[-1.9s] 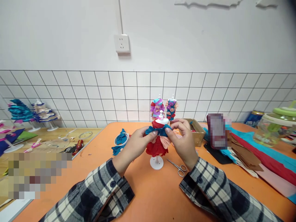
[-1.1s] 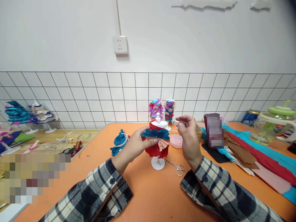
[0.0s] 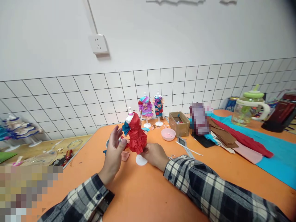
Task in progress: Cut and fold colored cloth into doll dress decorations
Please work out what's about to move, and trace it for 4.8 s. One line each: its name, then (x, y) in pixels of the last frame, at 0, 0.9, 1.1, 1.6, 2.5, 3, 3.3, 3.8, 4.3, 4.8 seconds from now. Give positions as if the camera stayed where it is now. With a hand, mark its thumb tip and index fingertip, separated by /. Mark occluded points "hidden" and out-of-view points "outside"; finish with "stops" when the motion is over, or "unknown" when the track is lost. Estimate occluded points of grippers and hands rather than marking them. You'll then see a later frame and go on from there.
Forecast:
left hand: (126, 136)/(121, 126) (130, 138)/(129, 134) (131, 135)/(130, 133) (133, 135)/(132, 133) (134, 132)/(128, 126) (133, 132)/(129, 127) (134, 132)/(130, 129) (134, 133)/(130, 126) (132, 133)/(127, 131) (129, 138)/(123, 134)

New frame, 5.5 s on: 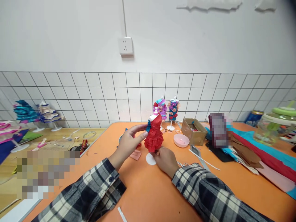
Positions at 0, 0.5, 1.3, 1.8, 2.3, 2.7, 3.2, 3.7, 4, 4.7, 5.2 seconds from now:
mini mannequin in red dress: (154, 135) (159, 127) (159, 122) stops
pleated pink cloth strip: (136, 155) (136, 155) (136, 155) (136, 155) (136, 155) (136, 155) (140, 162) (143, 163) (141, 155) (136, 157) (136, 157)
pink cloth rectangle: hidden hidden hidden hidden hidden hidden hidden hidden hidden (134, 130) (165, 183)
teal cloth scraps: hidden (128, 138) (128, 138) (128, 138) (131, 139) (132, 140) (142, 140) stops
left hand: (148, 133)/(149, 126) (138, 143)/(138, 141) (135, 153)/(137, 152) (131, 149)/(131, 148) (126, 147)/(128, 135) (121, 148)/(127, 139) (138, 163)/(139, 160) (140, 164)/(142, 163) (138, 156)/(139, 150) (133, 129)/(132, 129) (166, 173)/(161, 174)
right hand: (154, 152)/(155, 153) (157, 144)/(158, 144) (168, 141)/(165, 142) (181, 161)/(178, 163) (183, 158)/(179, 158) (183, 156)/(181, 157) (181, 160)/(180, 161) (183, 162)/(180, 161) (182, 160)/(179, 160) (181, 159)/(179, 159) (173, 168)/(170, 161)

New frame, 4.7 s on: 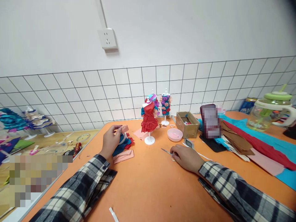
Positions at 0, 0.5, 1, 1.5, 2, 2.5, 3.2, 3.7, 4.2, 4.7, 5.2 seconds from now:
pink cloth rectangle: (125, 129) (156, 180) (160, 171) (156, 169) (152, 168) (148, 167) (148, 167) (150, 165) (150, 168) (148, 169) (149, 162)
red cloth rectangle: hidden hidden hidden (127, 138) (129, 147) (131, 147) (135, 148) (155, 153) (157, 158) (160, 166) (156, 181)
teal cloth scraps: (122, 146) (122, 146) (123, 143) (120, 136) (121, 138) (121, 139) (121, 140) (116, 145) stops
left hand: (123, 129)/(123, 129) (156, 170)/(152, 171) (128, 142)/(127, 137) (122, 141)/(122, 142) (123, 143)/(122, 141) (125, 146)/(124, 140) (126, 149)/(126, 141) (142, 170)/(146, 163) (149, 173)/(148, 171) (147, 169)/(151, 165) (150, 162)/(153, 165)
right hand: (174, 154)/(172, 154) (164, 164)/(162, 157) (164, 167)/(160, 161) (131, 148)/(124, 144) (133, 151)/(130, 153) (135, 145)/(128, 139) (140, 148)/(141, 151) (160, 162)/(159, 162) (161, 167)/(159, 168) (160, 156)/(159, 156) (152, 166)/(150, 166)

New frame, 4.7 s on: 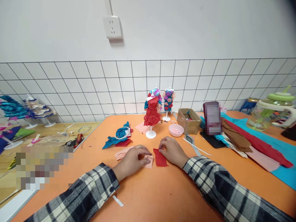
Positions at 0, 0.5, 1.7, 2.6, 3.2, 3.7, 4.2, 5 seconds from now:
small metal scissors: hidden hidden hidden hidden hidden (171, 146) (172, 147) (170, 171)
pink cloth rectangle: (149, 161) (150, 154) hidden (150, 179) (154, 171) (143, 167) (145, 165) (146, 165)
red cloth rectangle: (160, 158) (157, 172) (156, 156) (157, 166) (161, 155) (150, 152) (149, 152) (150, 148)
left hand: (149, 161)/(152, 157) (152, 153)/(155, 157) (161, 160)/(160, 156) (157, 166)/(154, 172) (162, 168)/(160, 170) (151, 152)/(151, 158) (149, 151)/(153, 153) (151, 153)/(153, 151)
right hand: (161, 149)/(160, 149) (153, 158)/(152, 158) (158, 148)/(158, 142) (157, 155)/(157, 154) (162, 145)/(164, 146) (171, 145)/(171, 146) (179, 150)/(179, 153) (168, 182)/(170, 177)

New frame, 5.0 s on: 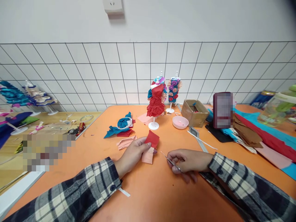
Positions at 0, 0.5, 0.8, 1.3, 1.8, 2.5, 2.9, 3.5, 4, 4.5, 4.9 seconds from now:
small metal scissors: (172, 163) (167, 168) (168, 168) (170, 166) (167, 167) (167, 166) (167, 167) (170, 163) (169, 165) (167, 166) (167, 165)
pink cloth rectangle: (148, 156) (148, 166) (148, 167) (155, 160) (152, 161) (152, 166) (152, 169) (156, 163) (155, 166) (156, 169) (155, 171)
red cloth rectangle: (152, 139) (158, 146) (159, 147) (164, 152) stops
left hand: (154, 144)/(155, 143) (160, 149)/(162, 144) (158, 150)/(159, 140) (161, 159)/(163, 160) (160, 157)/(160, 159) (163, 162)/(159, 170) (163, 163)/(160, 167) (162, 156)/(163, 163) (162, 158)/(160, 162) (163, 164)/(162, 166) (164, 165)/(161, 167)
right hand: (171, 174)/(172, 169) (167, 182)/(169, 173) (168, 181)/(169, 172) (173, 179)/(168, 170) (174, 178)/(167, 172) (176, 177)/(168, 173) (174, 174)/(168, 172) (174, 169)/(166, 170) (172, 172)/(165, 170) (170, 172)/(165, 173) (169, 172)/(163, 176)

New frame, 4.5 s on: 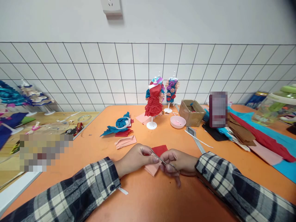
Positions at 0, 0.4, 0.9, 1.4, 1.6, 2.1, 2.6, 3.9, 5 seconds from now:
small metal scissors: (163, 162) (163, 162) (164, 146) (171, 138) (172, 135) (154, 142) (142, 140) (138, 142) (138, 142)
pink cloth rectangle: (153, 166) (152, 168) (154, 158) (141, 146) (139, 143) (137, 140) stops
red cloth rectangle: (160, 150) (160, 150) (160, 150) (160, 150) (160, 150) (160, 150) (160, 150) (163, 158) (165, 157)
small pink cloth offcut: hidden hidden hidden (168, 156) (169, 151) (160, 162) (156, 154) (150, 145) (150, 145)
long white tape strip: (198, 139) (198, 139) (198, 139) (198, 139) (198, 139) (198, 139) (198, 139) (189, 132) (186, 150)
left hand: (161, 162)/(159, 165) (161, 163)/(159, 165) (160, 150)/(164, 157) (144, 145)/(146, 146) (141, 148)/(144, 138) (157, 167)/(161, 161) (162, 178)/(161, 167) (158, 170)/(167, 163) (182, 162)/(181, 157)
right hand: (167, 169)/(162, 171) (166, 169)/(161, 173) (160, 154)/(163, 149) (170, 144)/(169, 141) (173, 141)/(170, 131) (160, 149)/(156, 139) (148, 148)/(145, 143) (190, 130)/(189, 130) (179, 141)/(179, 143)

